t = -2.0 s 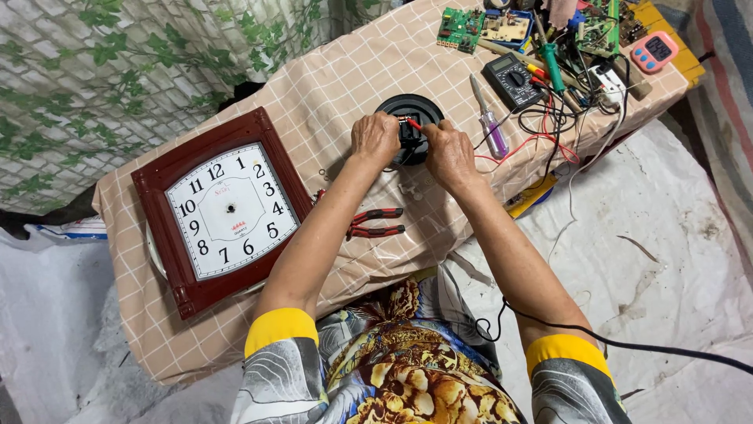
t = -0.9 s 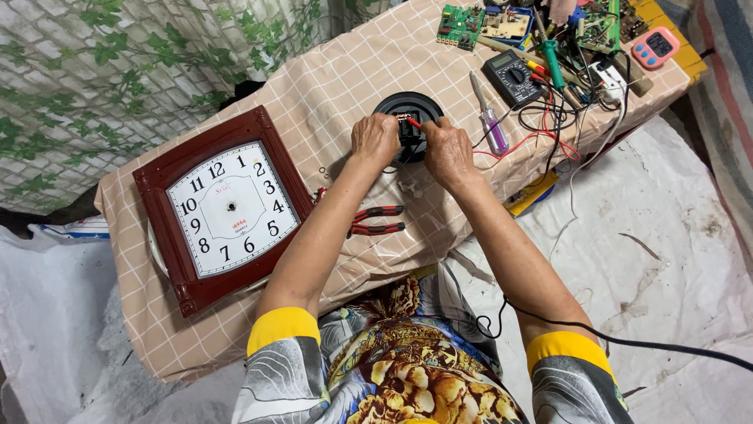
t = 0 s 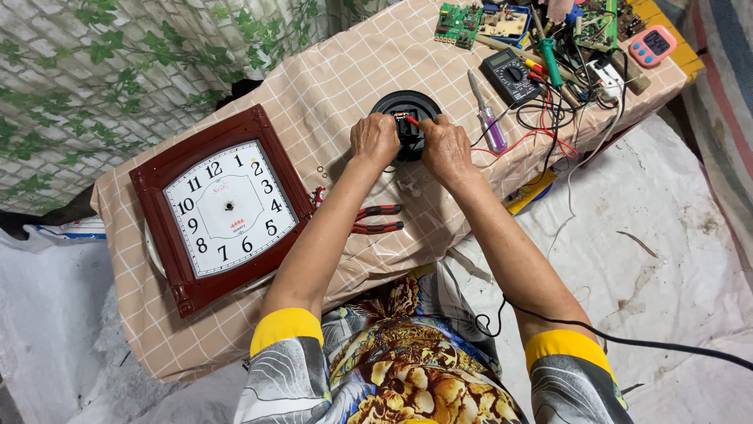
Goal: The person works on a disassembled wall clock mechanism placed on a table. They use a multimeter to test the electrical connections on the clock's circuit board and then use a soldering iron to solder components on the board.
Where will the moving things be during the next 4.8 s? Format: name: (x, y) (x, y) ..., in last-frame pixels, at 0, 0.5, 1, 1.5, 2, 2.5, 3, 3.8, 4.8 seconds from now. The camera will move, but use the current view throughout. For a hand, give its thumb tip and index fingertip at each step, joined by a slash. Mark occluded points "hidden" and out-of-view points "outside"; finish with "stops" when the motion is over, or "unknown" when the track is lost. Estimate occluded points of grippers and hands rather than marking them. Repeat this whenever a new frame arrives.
red multimeter probe: (413, 121) (414, 122) (413, 121) (412, 121) (412, 120) (412, 120) (412, 121) (434, 118) (425, 126)
left hand: (390, 128)/(388, 134) (388, 131)/(387, 134) (389, 128)/(387, 132) (388, 126)/(385, 132) (388, 130)/(387, 134) (390, 127)/(387, 134) (387, 125)/(386, 128) (376, 128)/(378, 122) (383, 130)/(388, 125)
right hand: (431, 136)/(420, 132) (429, 133)/(421, 129) (428, 133)/(420, 128) (430, 135)/(420, 129) (428, 132)/(420, 128) (429, 136)/(419, 131) (431, 137)/(420, 131) (447, 132)/(442, 124) (439, 136)/(433, 129)

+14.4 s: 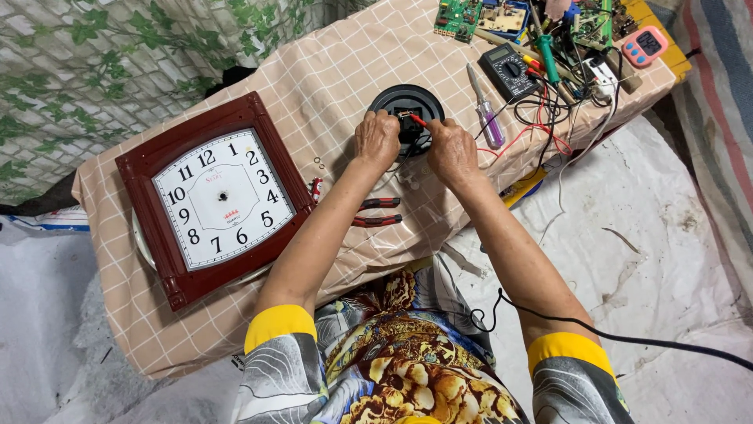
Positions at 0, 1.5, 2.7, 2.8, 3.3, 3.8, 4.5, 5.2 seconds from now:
red multimeter probe: (420, 120) (451, 118) (456, 101) (454, 101) (461, 103) (460, 112) (461, 101) (479, 89)
black multimeter probe: hidden (459, 126) (450, 104) (449, 104) (455, 114) stops
left hand: (391, 130)/(391, 134) (454, 136)/(451, 126) (407, 139)/(398, 97) (407, 139)/(400, 98) (424, 160)/(421, 121) (438, 176)/(439, 149) stops
right hand: (440, 139)/(428, 132) (459, 142)/(460, 127) (451, 125)/(453, 111) (450, 128)/(451, 111) (452, 127)/(461, 103) (518, 95)/(513, 89) (457, 120)/(470, 108) (471, 105)/(472, 103)

